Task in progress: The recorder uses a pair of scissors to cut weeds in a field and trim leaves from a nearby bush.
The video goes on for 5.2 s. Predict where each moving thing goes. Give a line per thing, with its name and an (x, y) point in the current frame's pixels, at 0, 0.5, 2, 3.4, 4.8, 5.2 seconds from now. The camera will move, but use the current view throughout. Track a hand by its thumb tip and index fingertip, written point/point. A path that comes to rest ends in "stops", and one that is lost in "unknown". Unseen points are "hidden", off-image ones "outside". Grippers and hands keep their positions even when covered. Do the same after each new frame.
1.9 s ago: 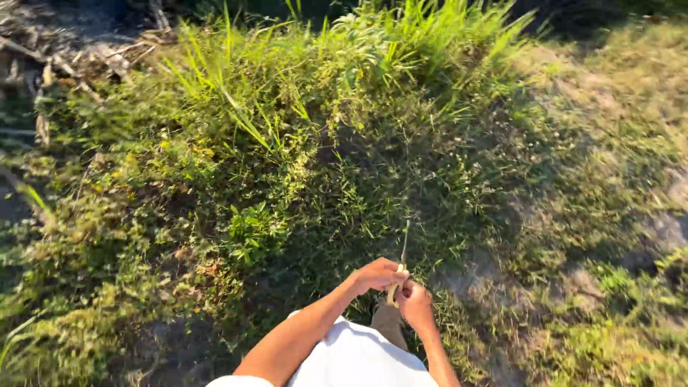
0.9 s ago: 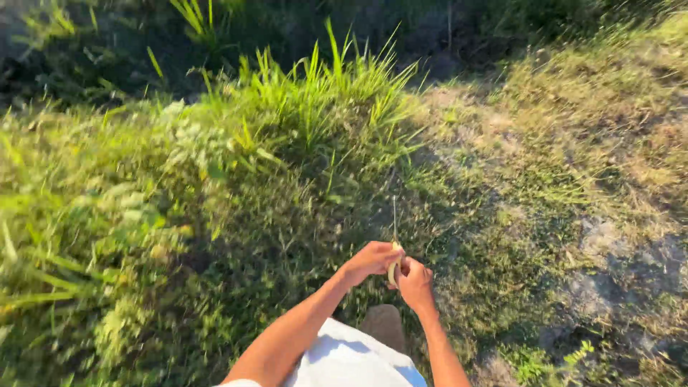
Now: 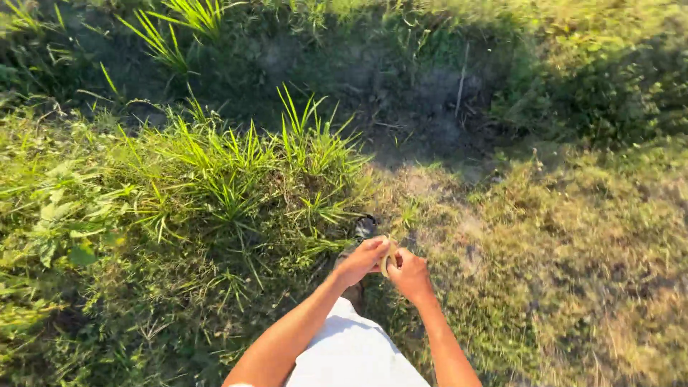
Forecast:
yellow-handled scissors: (390, 241) (444, 128) (324, 17) (217, 26) (219, 22) (211, 18)
left hand: (387, 240)/(396, 245) (448, 132)/(453, 143) (330, 25)/(336, 27) (225, 39)/(228, 42) (216, 34)/(217, 34) (209, 33)/(210, 35)
right hand: (388, 259)/(394, 257) (451, 144)/(453, 146) (341, 10)/(343, 10) (227, 17)/(231, 21) (225, 7)/(231, 14) (216, 4)/(222, 10)

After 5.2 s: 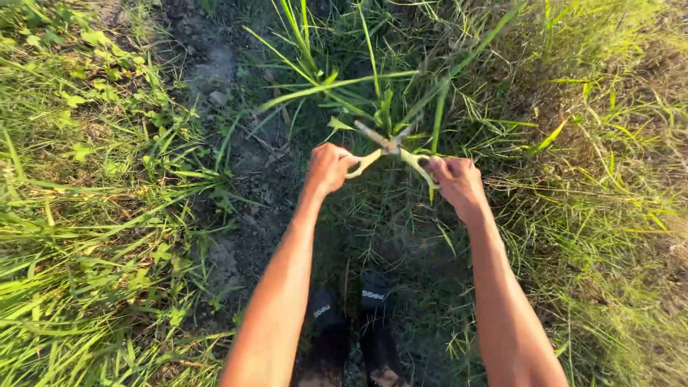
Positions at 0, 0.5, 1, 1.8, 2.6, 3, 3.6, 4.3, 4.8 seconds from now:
yellow-handled scissors: (391, 147) (404, 182) (405, 161) (398, 185) (373, 188) (270, 313) outside (108, 379) (88, 340)
left hand: (355, 153)/(353, 156) (368, 186)/(371, 189) (363, 167)/(366, 167) (368, 208)/(372, 210) (348, 219)/(347, 218) (269, 349)/(271, 344) outside outside (141, 363)/(143, 359)
right hand: (431, 155)/(425, 167) (445, 197)/(436, 209) (445, 158)/(440, 176) (437, 202)/(426, 213) (404, 204)/(401, 220) (299, 296)/(304, 298) outside/(159, 383) (131, 360)/(154, 361) (109, 336)/(123, 333)

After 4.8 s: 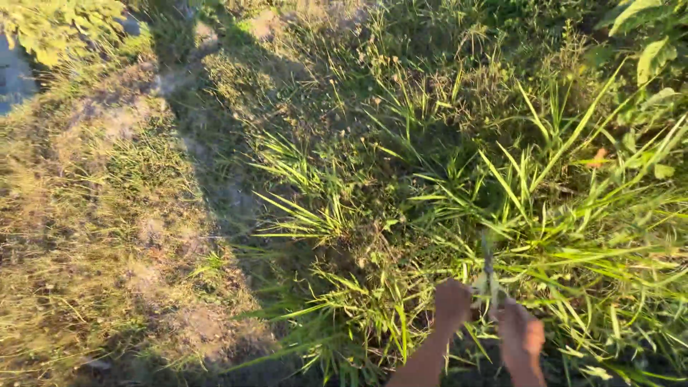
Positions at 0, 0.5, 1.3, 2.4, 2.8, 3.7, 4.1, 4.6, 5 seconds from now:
yellow-handled scissors: (488, 269) (479, 295) (498, 270) (534, 278) (552, 301) (539, 238) (512, 206) (514, 200) (514, 209)
left hand: (451, 301)/(454, 301) (457, 281)/(451, 282) (471, 286)/(471, 286) (496, 271)/(496, 271) (506, 286)/(506, 283) (512, 262)/(511, 263) (488, 237)/(486, 244) (494, 221)/(492, 231) (493, 228)/(493, 232)
right hand: (508, 302)/(499, 304) (502, 303)/(499, 305) (540, 294)/(533, 297) (592, 289)/(592, 308) (622, 323)/(613, 326) (582, 266)/(567, 271) (538, 227)/(527, 233) (544, 222)/(533, 230) (537, 235)/(526, 241)

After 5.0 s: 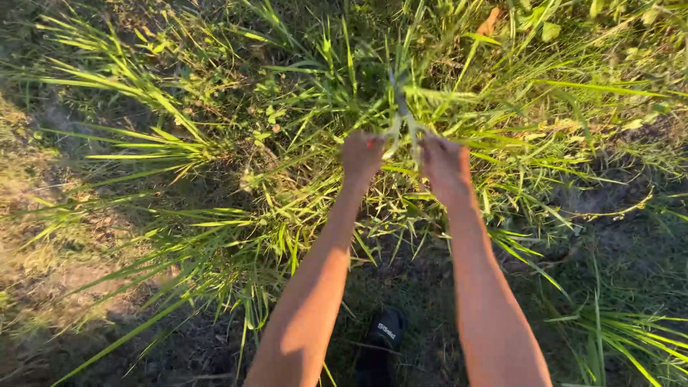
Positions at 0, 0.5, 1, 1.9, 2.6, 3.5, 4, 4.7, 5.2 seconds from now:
yellow-handled scissors: (403, 110) (345, 83) (331, 88) (365, 365) (312, 308) (271, 347) (245, 321) (209, 312) (181, 284)
left hand: (382, 137)/(384, 140) (331, 121)/(332, 129) (327, 153)/(325, 163) outside (301, 352)/(300, 345) (238, 363)/(240, 359) (217, 347)/(221, 342) (189, 337)/(193, 329) (171, 312)/(171, 309)
right hand: (427, 139)/(416, 147) (368, 96)/(365, 113) (375, 117)/(372, 135) (404, 367)/(400, 378) (327, 335)/(322, 341) (309, 338)/(307, 347) (280, 323)/(277, 329) (235, 326)/(233, 337) (208, 292)/(206, 296)

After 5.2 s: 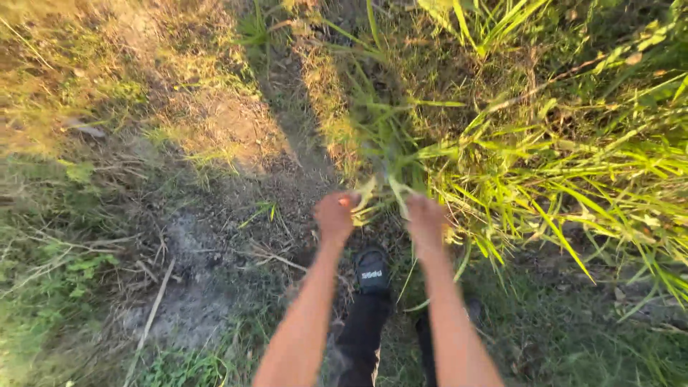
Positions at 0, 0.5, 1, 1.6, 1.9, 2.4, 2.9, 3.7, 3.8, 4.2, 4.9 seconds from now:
yellow-handled scissors: (382, 172) (369, 138) (382, 110) (378, 85) (406, 108) (481, 80) (516, 21) (659, 249) (620, 309) (513, 270) (536, 185)
left hand: (357, 196)/(353, 193) (358, 174)/(355, 179) (359, 148)/(347, 157) (347, 98)/(351, 101) (362, 119)/(360, 130) (436, 86)/(430, 91) (473, 60)/(470, 61) (606, 276)/(622, 265) (593, 333)/(594, 321) (482, 270)/(481, 272) (513, 205)/(502, 212)
right hand: (417, 197)/(405, 199) (393, 159)/(384, 169) (410, 144)/(404, 153) (428, 83)/(418, 96) (455, 125)/(443, 139) (538, 104)/(530, 115) (542, 62)/(535, 78) outside (665, 359)/(642, 361) (549, 299)/(530, 300) (560, 230)/(548, 232)

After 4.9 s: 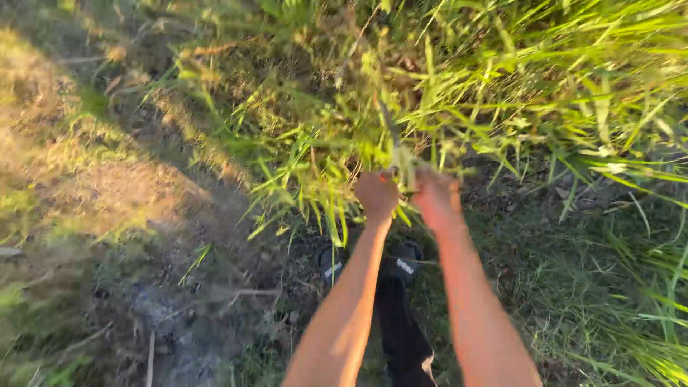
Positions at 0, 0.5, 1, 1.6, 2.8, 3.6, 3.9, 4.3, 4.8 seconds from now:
yellow-handled scissors: (397, 143) (409, 180) (365, 159) (394, 237) (303, 155) (429, 331) (403, 269) (381, 263) (326, 271)
left hand: (385, 170)/(382, 179) (381, 205)/(377, 214) (350, 195)/(349, 196) (358, 255)/(355, 259) (306, 189)/(311, 187) (380, 355)/(384, 357) (380, 290)/(376, 284) (366, 289)/(366, 293) (291, 283)/(292, 287)
right hand: (432, 176)/(425, 182) (456, 189)/(442, 196) (408, 180)/(398, 185) (450, 219)/(457, 241) (340, 169)/(338, 173) (490, 335)/(477, 342) (447, 280)/(439, 287) (408, 295)/(401, 296) (356, 293)/(341, 297)

